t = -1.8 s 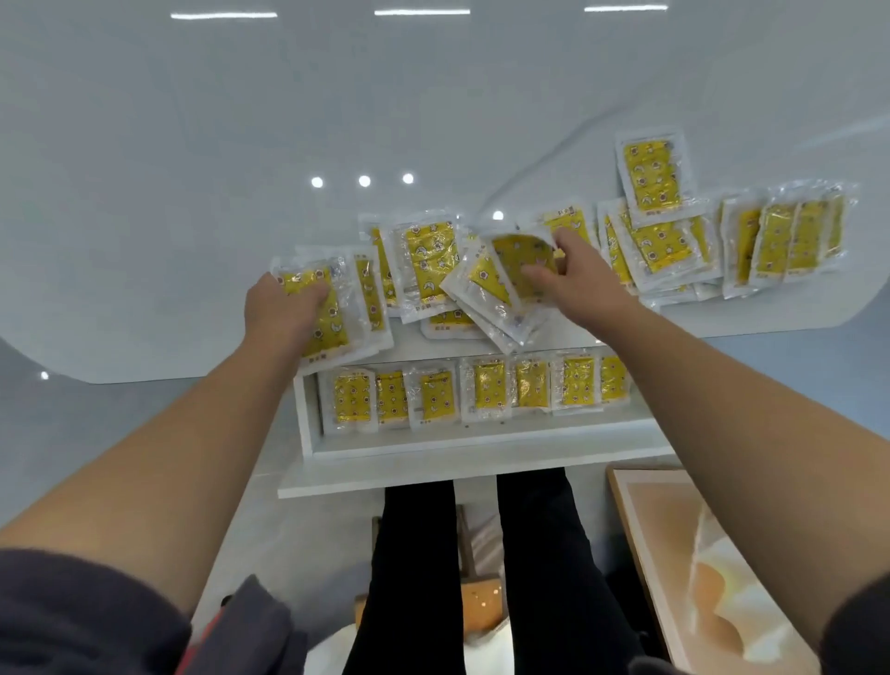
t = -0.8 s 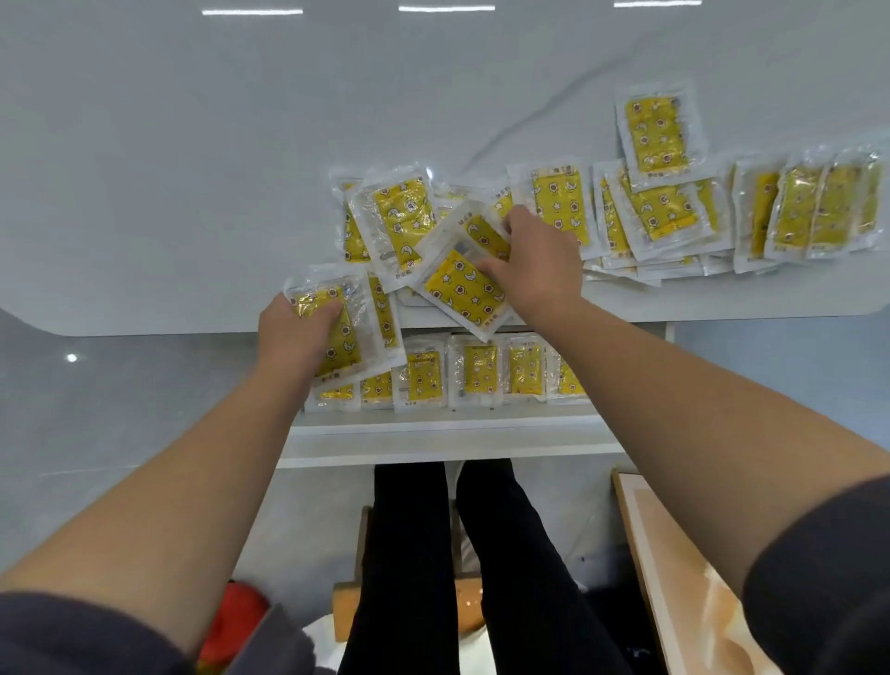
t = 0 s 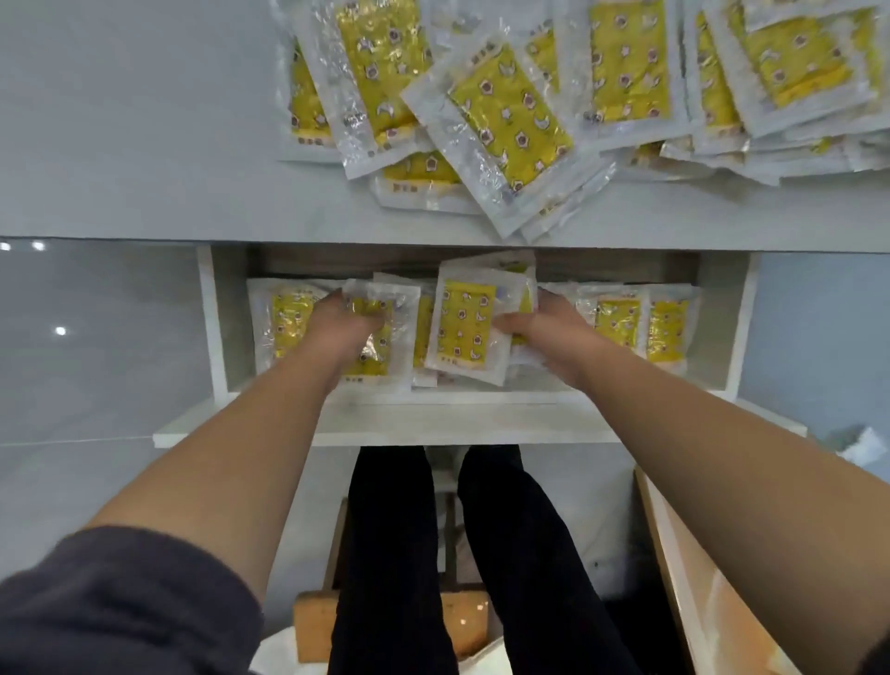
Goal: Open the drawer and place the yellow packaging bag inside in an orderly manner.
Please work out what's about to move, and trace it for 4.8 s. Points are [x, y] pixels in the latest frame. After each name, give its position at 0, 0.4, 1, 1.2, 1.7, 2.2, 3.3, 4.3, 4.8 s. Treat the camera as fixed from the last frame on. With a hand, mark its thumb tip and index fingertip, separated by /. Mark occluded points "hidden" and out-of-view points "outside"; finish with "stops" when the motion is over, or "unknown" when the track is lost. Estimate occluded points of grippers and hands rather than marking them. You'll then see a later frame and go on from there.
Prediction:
bunch of yellow packets: [378, 334] [313, 334] [290, 325] stops
bunch of yellow packets: [473, 322] [522, 335] hidden hidden hidden hidden hidden hidden hidden
bunch of yellow packets: [382, 63] [382, 63] [382, 63] [382, 63] [382, 63] [382, 63] [382, 63] [382, 63] [388, 89]
left hand: [384, 307]/[349, 292] [322, 314]/[276, 302] [420, 335]/[417, 256] [404, 346]/[379, 275] [411, 318]/[379, 265] [416, 369]/[381, 318] [399, 336]/[375, 271] [389, 162]/[350, 141] [331, 93]/[306, 91]
right hand: [493, 323]/[492, 300] [519, 331]/[519, 330] [455, 330]/[455, 257] [467, 342]/[444, 283] [457, 346]/[448, 288] [486, 367]/[476, 333] [454, 348]/[452, 281] [467, 220]/[470, 202] [475, 142]/[523, 120]

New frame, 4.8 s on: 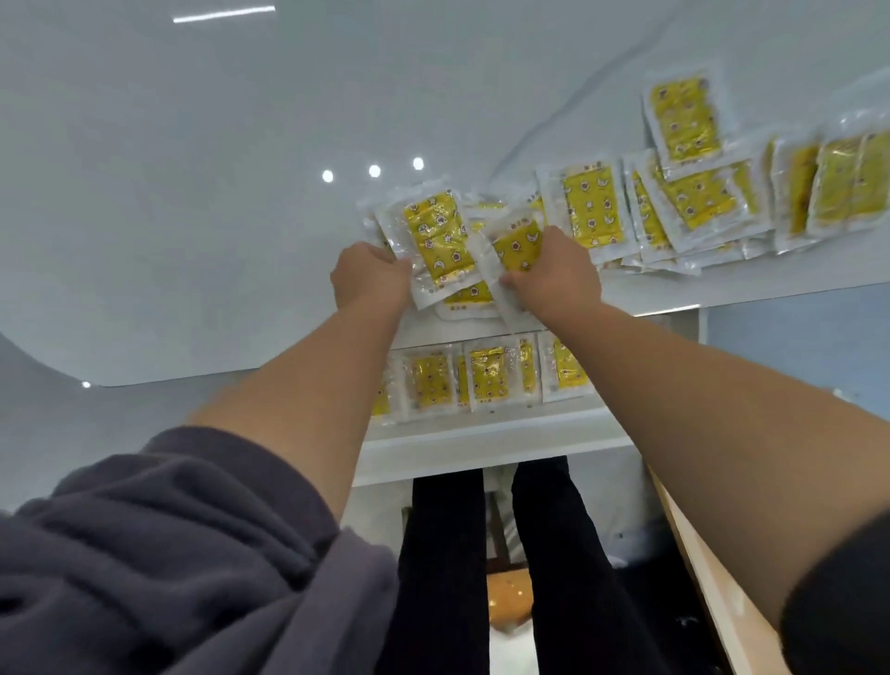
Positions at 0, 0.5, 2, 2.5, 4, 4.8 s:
bunch of yellow packets: [437, 239] [398, 252] [451, 384] [536, 366] hidden hidden
bunch of yellow packets: [516, 253] [509, 268] [563, 386] [634, 364] [617, 358] [617, 358]
left hand: [405, 256]/[389, 257] [381, 250]/[365, 262] [442, 373]/[423, 367] [555, 363]/[517, 363] [608, 366]/[596, 307] [592, 361]/[574, 320]
right hand: [501, 271]/[530, 250] [500, 274]/[517, 284] [562, 381]/[559, 366] [635, 362]/[637, 352] [630, 363]/[618, 307] [642, 356]/[629, 314]

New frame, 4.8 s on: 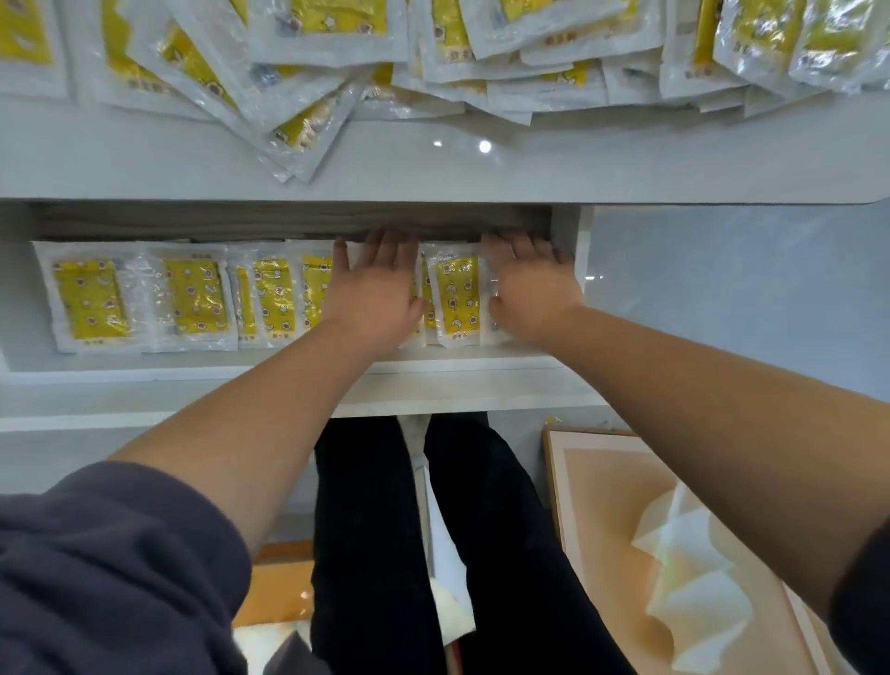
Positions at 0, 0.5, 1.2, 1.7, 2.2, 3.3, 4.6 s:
bunch of yellow packets: [762, 25] [762, 25] [762, 25] outside [725, 17] [405, 270] [111, 307]
bunch of yellow packets: [839, 31] [839, 31] [839, 31] [784, 15] [871, 21] [641, 207] [269, 301]
left hand: [423, 293]/[407, 231] [236, 91]/[241, 93] outside outside outside [403, 278]/[382, 263] [57, 307]/[71, 314]
right hand: [498, 295]/[489, 233] [412, 143]/[394, 131] outside outside outside/[883, 19] [668, 193]/[617, 186] [287, 306]/[285, 295]

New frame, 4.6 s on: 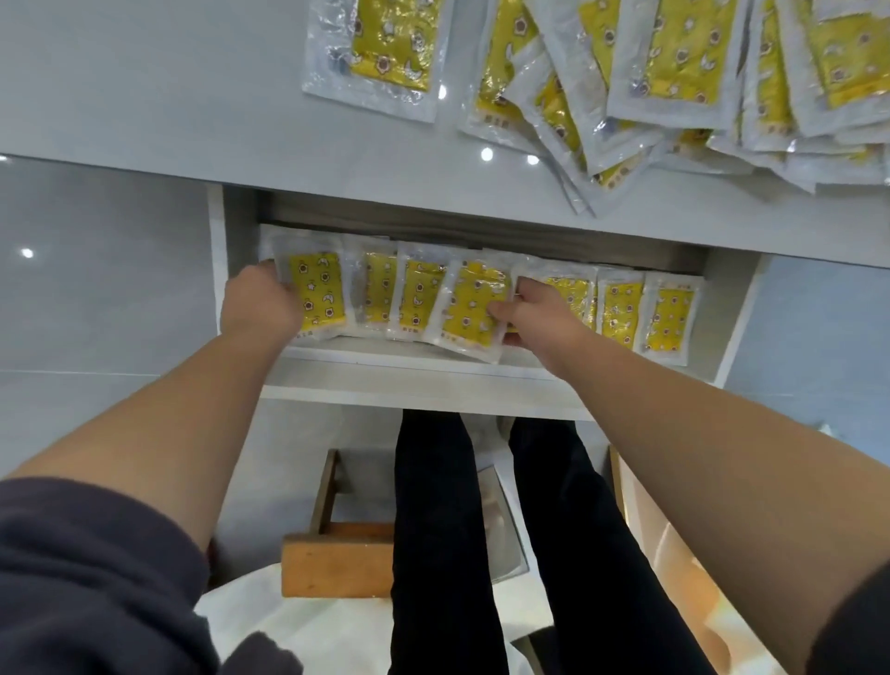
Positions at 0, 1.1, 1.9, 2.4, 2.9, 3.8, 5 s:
bunch of yellow packets: [474, 303] [601, 312] hidden hidden hidden hidden hidden
yellow packet: outside outside outside outside [841, 27] stops
bunch of yellow packets: outside outside outside outside outside outside [357, 280]
bunch of yellow packets: outside outside outside outside outside outside [480, 311]
left hand: [282, 285]/[286, 292] [539, 307]/[526, 295] outside outside outside outside [368, 269]/[345, 270]
right hand: [489, 309]/[488, 299] [665, 290]/[660, 261] outside outside outside outside [457, 287]/[484, 278]

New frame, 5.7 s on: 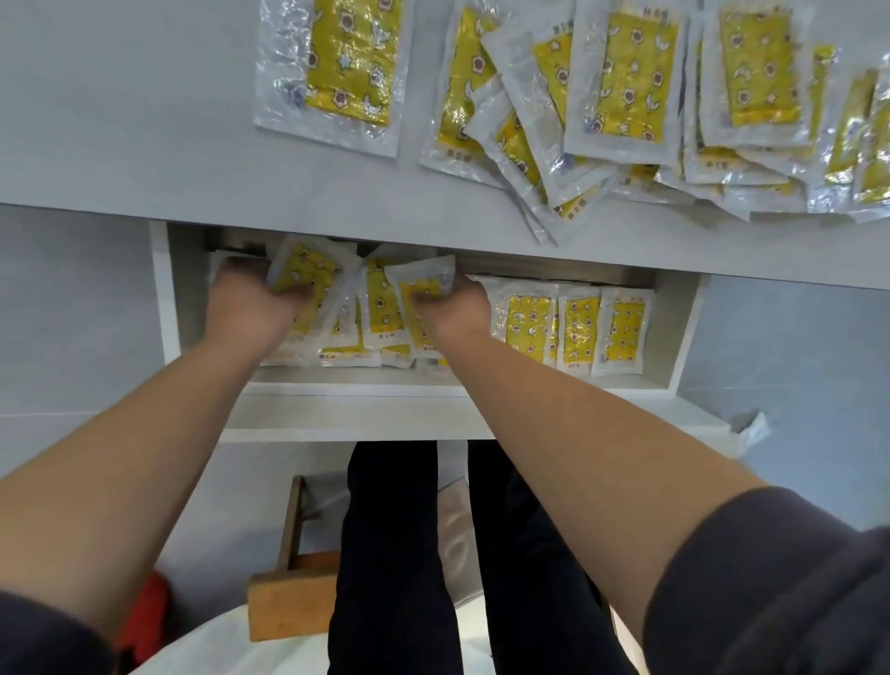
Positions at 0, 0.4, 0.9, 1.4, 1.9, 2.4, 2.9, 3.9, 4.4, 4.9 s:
bunch of yellow packets: [311, 291] [319, 319] [398, 320] [396, 314] [396, 314] [396, 314] [396, 314] hidden hidden hidden
bunch of yellow packets: [421, 305] [452, 331] [505, 325] [507, 312] hidden hidden hidden hidden hidden hidden
bunch of yellow packets: [881, 151] [881, 151] [881, 151] [881, 151] [881, 151] [881, 151] [881, 151] [877, 145] outside outside
left hand: [315, 281]/[293, 280] [321, 319]/[316, 319] [378, 304]/[332, 312] [318, 308]/[318, 256] [391, 303]/[381, 254] [511, 314]/[514, 268] [510, 323]/[523, 272] [887, 159]/[875, 58] outside outside
right hand: [414, 290]/[427, 290] [455, 324]/[468, 312] [514, 309]/[553, 273] [380, 309]/[383, 262] [425, 284]/[425, 278] [589, 293]/[583, 290] [564, 315]/[557, 276] outside outside outside

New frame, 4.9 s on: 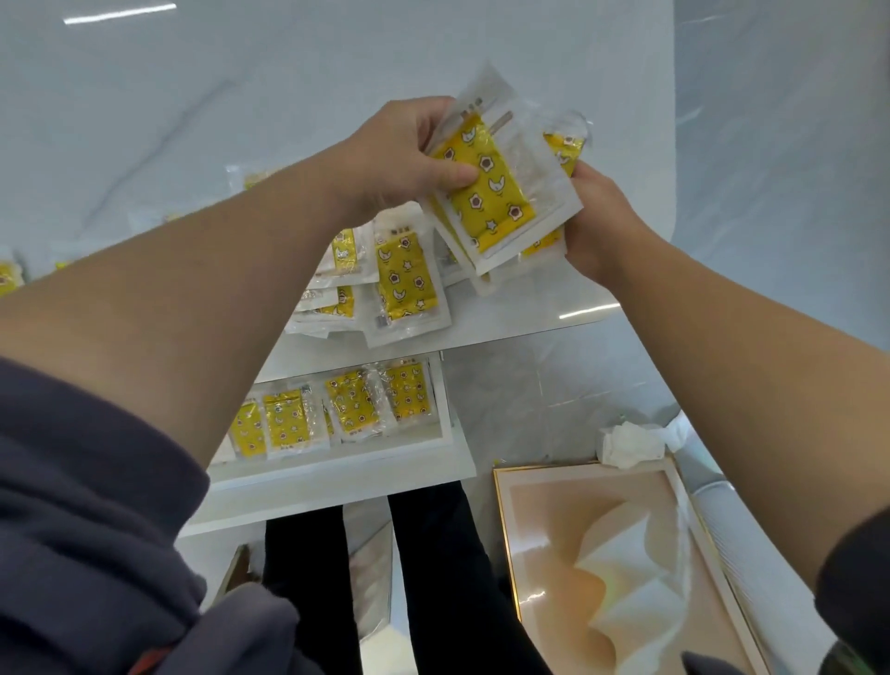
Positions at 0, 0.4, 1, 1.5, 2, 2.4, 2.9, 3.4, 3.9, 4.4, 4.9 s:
bunch of yellow packets: [487, 181] [420, 205] [275, 385] [100, 498] [86, 455] [99, 459] [124, 457] [30, 501] hidden hidden hidden
bunch of yellow packets: [548, 195] [485, 240] [419, 337] [248, 468] [183, 436] [224, 436] [227, 433] [226, 426] stops
bunch of yellow packets: [117, 322] [117, 322] [117, 322] [117, 322] [117, 322] [117, 322] [117, 322] [117, 322] [99, 300] [99, 320] [101, 326]
yellow packet: [208, 267] [208, 267] [208, 267] [208, 267] [208, 267] [208, 267] [208, 267] [208, 267] [196, 247] [145, 279] [148, 293]
left hand: [470, 182]/[478, 153] [404, 194]/[421, 173] [284, 377]/[245, 359] [92, 489]/[106, 453] [78, 431]/[93, 410] [91, 424]/[99, 403] [132, 425]/[126, 399] [22, 406]/[31, 398] [114, 315]/[112, 326] [81, 288]/[87, 280] [76, 295]/[68, 284]
right hand: [525, 188]/[516, 163] [482, 195]/[458, 208] [414, 355]/[404, 322] [252, 476]/[256, 457] [157, 444]/[213, 421] [223, 436]/[237, 430] [242, 428]/[259, 440] [155, 424]/[165, 440] [198, 338]/[179, 273] [119, 289]/[138, 304] [119, 298]/[136, 293]

